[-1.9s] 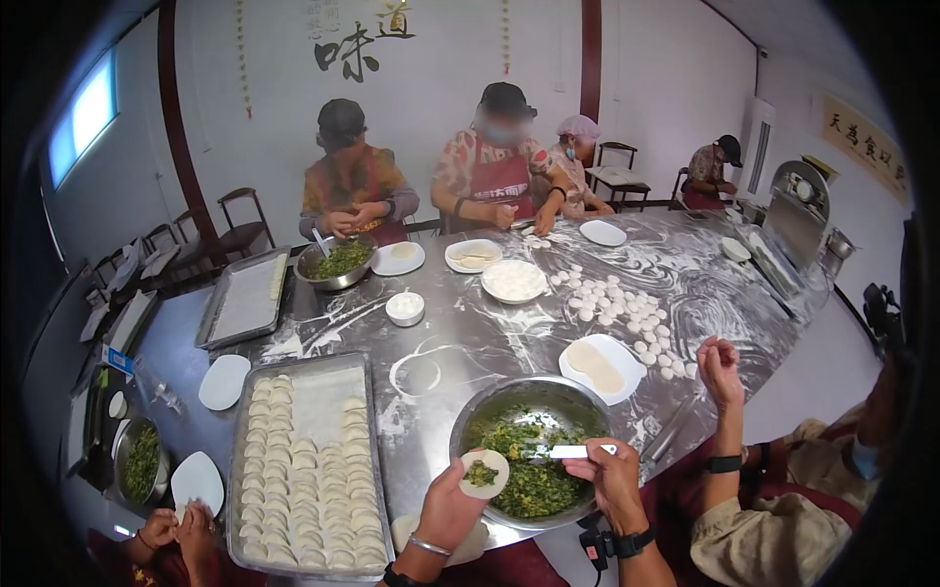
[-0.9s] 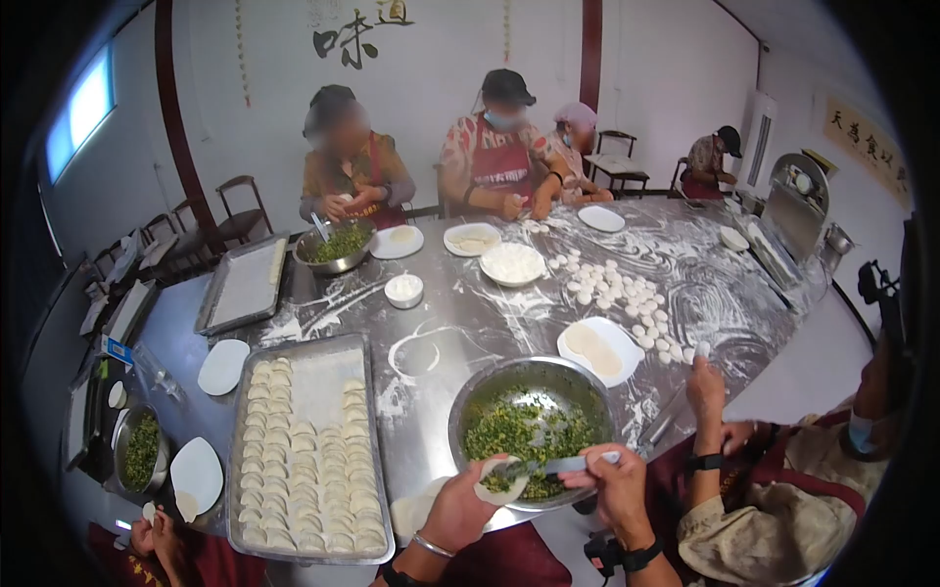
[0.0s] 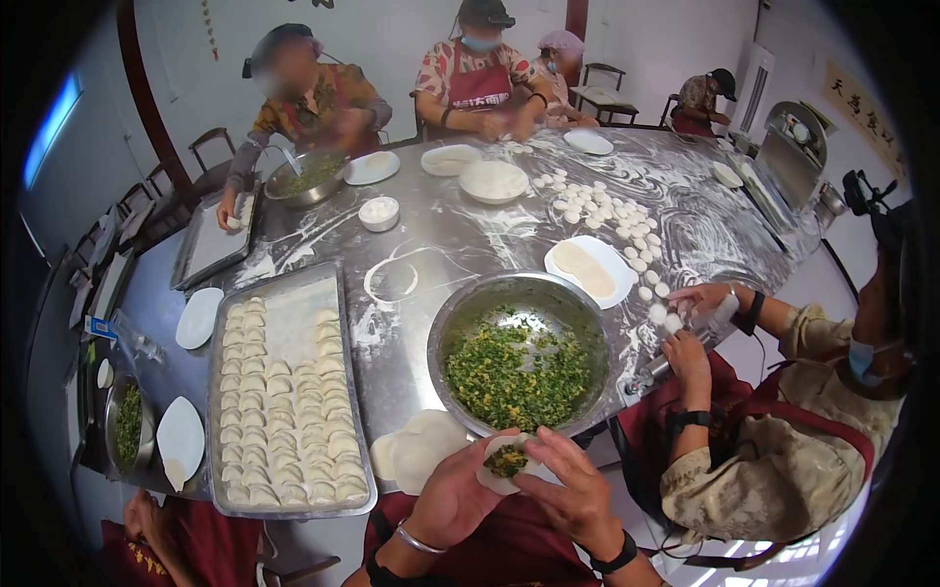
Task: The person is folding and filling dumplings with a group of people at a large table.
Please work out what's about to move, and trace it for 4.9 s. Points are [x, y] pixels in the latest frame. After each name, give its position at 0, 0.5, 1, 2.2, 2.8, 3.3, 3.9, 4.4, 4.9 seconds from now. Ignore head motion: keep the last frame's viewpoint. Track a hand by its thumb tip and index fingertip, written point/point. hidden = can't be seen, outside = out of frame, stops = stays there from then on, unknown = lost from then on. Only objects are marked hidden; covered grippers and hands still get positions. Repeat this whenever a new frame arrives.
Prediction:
dumpling wrapper with green filling: [508, 462] [500, 468] [502, 475] [487, 460] [480, 447] [478, 458] [481, 462] [471, 474] [477, 471]
left hand: [475, 442]/[516, 431] [516, 484]/[514, 447] [502, 486]/[508, 454] [491, 475]/[485, 437] [473, 468]/[469, 433] [480, 472]/[476, 439] [474, 481]/[470, 446] [474, 488]/[472, 453] [471, 488]/[465, 456]
right hand: [526, 490]/[520, 478] [514, 469]/[513, 457] [736, 524]/[795, 335] [614, 449]/[630, 383] [494, 469]/[504, 439] [494, 464]/[499, 451] [483, 480]/[493, 434] [480, 481]/[486, 466] [476, 493]/[491, 440]

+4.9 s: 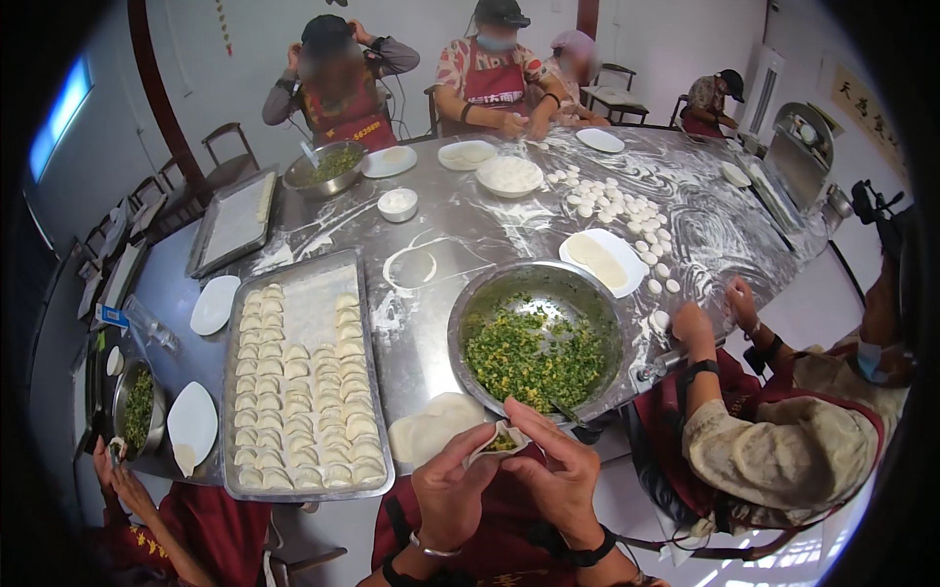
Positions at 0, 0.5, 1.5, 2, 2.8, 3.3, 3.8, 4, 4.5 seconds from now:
dumpling wrapper with green filling: [501, 442] [409, 437] [307, 435] [341, 413] [467, 423] [478, 433] [476, 447] [479, 446] [472, 459]
left hand: [494, 460]/[489, 428] [403, 449]/[397, 422] [300, 449]/[305, 429] [334, 430]/[335, 401] [471, 439]/[467, 406] [475, 446]/[471, 415] [474, 462]/[476, 430] [469, 462]/[475, 429] [467, 469]/[469, 433]
right hand: [500, 464]/[516, 410] [513, 472]/[517, 443] [381, 331]/[376, 309] [397, 383]/[394, 360] [480, 435]/[486, 412] [480, 455]/[485, 400] [480, 460]/[481, 449] [482, 469]/[479, 428] [480, 472]/[482, 433]

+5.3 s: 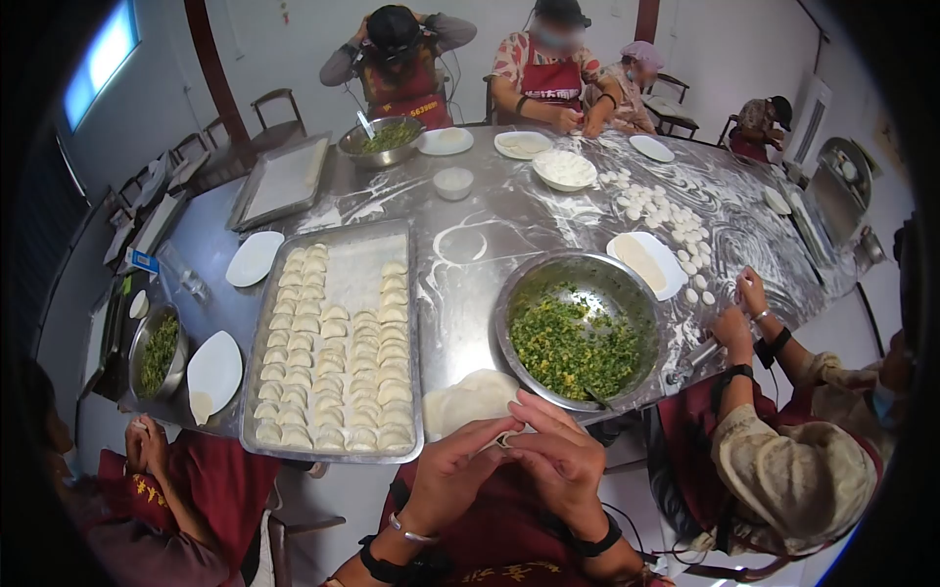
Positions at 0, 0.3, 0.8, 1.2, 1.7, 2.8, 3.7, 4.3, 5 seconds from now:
dumpling wrapper with green filling: [507, 439] [505, 455] [486, 439] [487, 436] [488, 436] [492, 456] [494, 441] [509, 470] [494, 464]
left hand: [496, 452]/[512, 419] [490, 465]/[515, 439] [492, 454]/[498, 418] [497, 446]/[495, 409] [498, 446]/[489, 405] [513, 460]/[505, 417] [499, 457]/[487, 409] [509, 478]/[506, 429] [505, 479]/[496, 437]
right hand: [511, 450]/[512, 434] [502, 461]/[504, 430] [508, 444]/[508, 422] [505, 442]/[506, 427] [503, 444]/[506, 421] [505, 465]/[497, 444] [499, 453]/[498, 443] [491, 481]/[480, 458] [488, 479]/[478, 446]

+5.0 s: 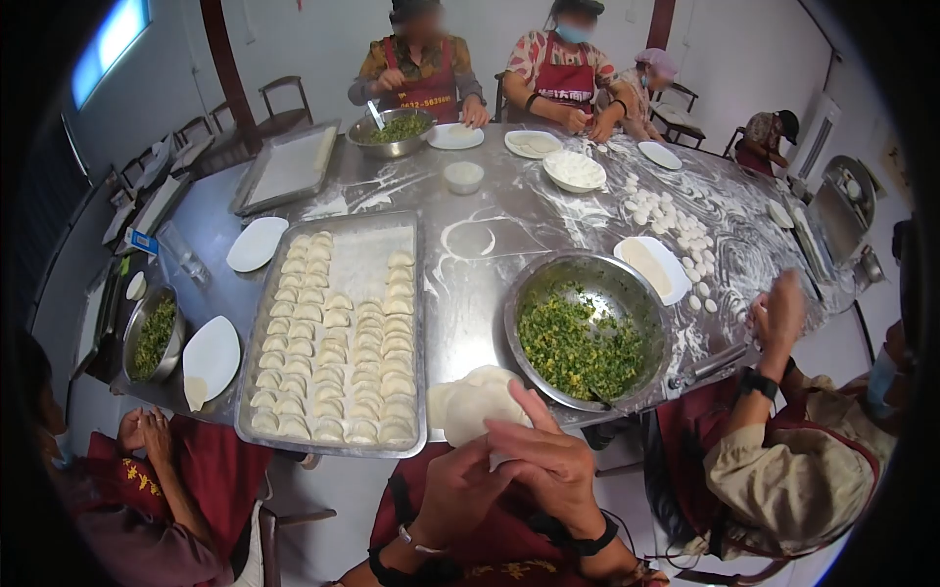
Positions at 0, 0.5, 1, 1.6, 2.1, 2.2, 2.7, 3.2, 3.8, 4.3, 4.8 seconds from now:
dumpling wrapper with green filling: [504, 461] [506, 449] [510, 451] [496, 423] [459, 286] [462, 268] [470, 273] [456, 305] [506, 331] [522, 435] [518, 462]
left hand: [513, 477]/[506, 433] [508, 465]/[507, 422] [514, 464]/[508, 420] [497, 437]/[499, 402] [457, 294]/[451, 275] [462, 273]/[455, 257] [464, 273]/[462, 274] [462, 302]/[455, 301] [509, 339]/[510, 311] [504, 429]/[521, 391] [487, 455]/[528, 425]
right hand: [497, 476]/[490, 442] [494, 461]/[491, 415] [497, 470]/[505, 399] [527, 460]/[543, 399] [553, 465]/[553, 436] [559, 462]/[556, 438] [587, 447]/[578, 440] [587, 441]/[577, 435] [563, 453]/[571, 408] [533, 443]/[544, 413] [529, 464]/[533, 445]

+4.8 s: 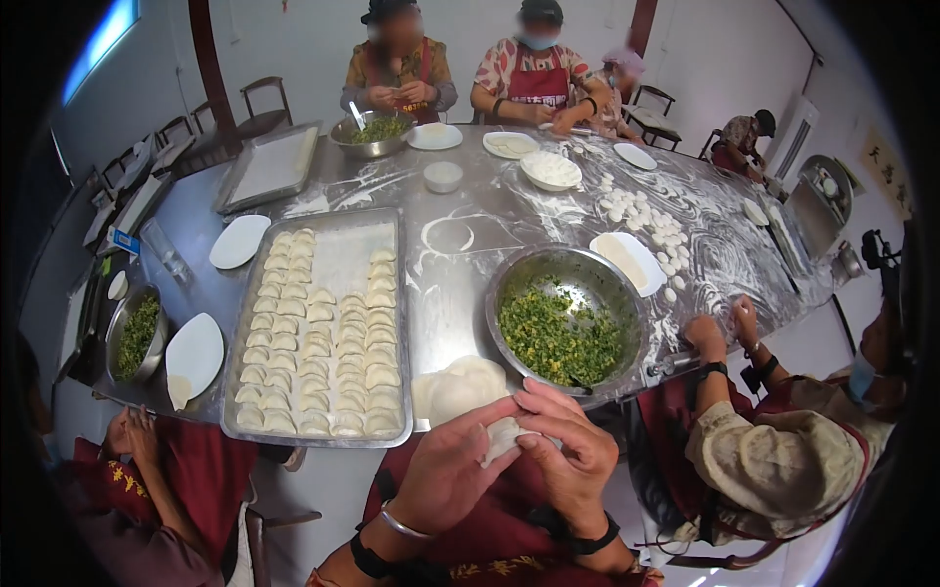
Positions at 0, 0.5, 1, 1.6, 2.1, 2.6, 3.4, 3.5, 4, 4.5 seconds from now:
dumpling wrapper with green filling: [507, 437] [516, 451] [520, 469] [519, 476] [555, 427] [541, 443] [551, 468] [550, 469] [541, 450] [546, 435]
left hand: [477, 428]/[514, 403] [498, 427]/[538, 413] [520, 435]/[557, 427] [529, 424]/[564, 432] [549, 449]/[544, 402] [539, 456]/[538, 408] [552, 471]/[552, 432] [546, 474]/[549, 440] [551, 462]/[544, 427] [516, 429]/[546, 410]
right hand: [518, 439]/[521, 420] [530, 453]/[532, 431] [529, 476]/[532, 457] [528, 485]/[525, 469] [552, 426]/[559, 412] [539, 446]/[544, 426] [538, 471]/[534, 449] [538, 468]/[532, 449] [539, 460]/[532, 432] [538, 445]/[549, 391]

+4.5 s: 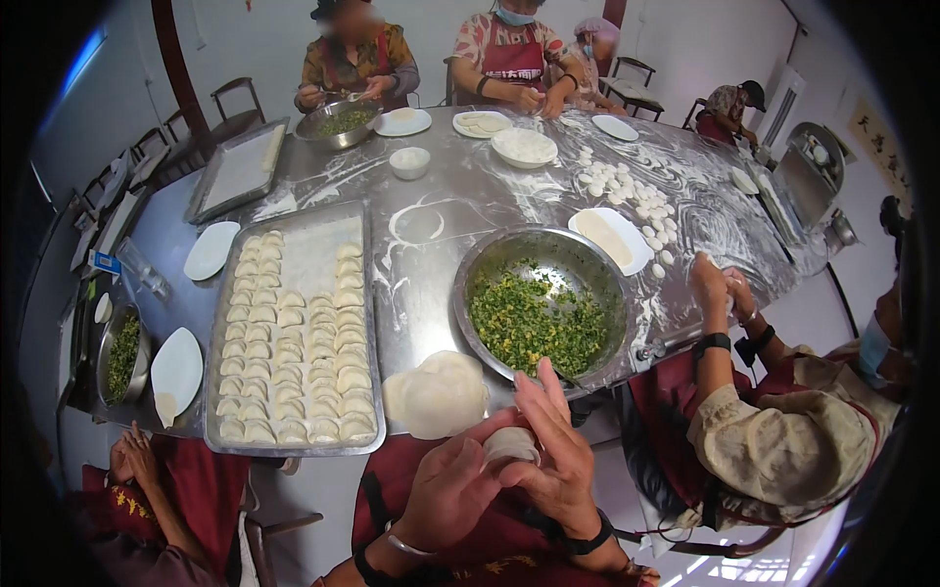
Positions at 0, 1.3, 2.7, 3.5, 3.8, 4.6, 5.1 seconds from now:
dumpling wrapper with green filling: [511, 448] [501, 445] [486, 482] [503, 462] [498, 472] [498, 485] [481, 472]
left hand: [476, 442]/[514, 416] [495, 462]/[510, 406] [461, 443]/[521, 443] [502, 470]/[505, 434] [503, 475]/[510, 445] [496, 483]/[508, 455] [506, 478]/[492, 440]
right hand: [500, 461]/[509, 402] [511, 442]/[521, 434] [494, 484]/[490, 470] [499, 450]/[496, 441] [495, 459]/[493, 453] [487, 473]/[481, 463] [484, 476]/[478, 452]

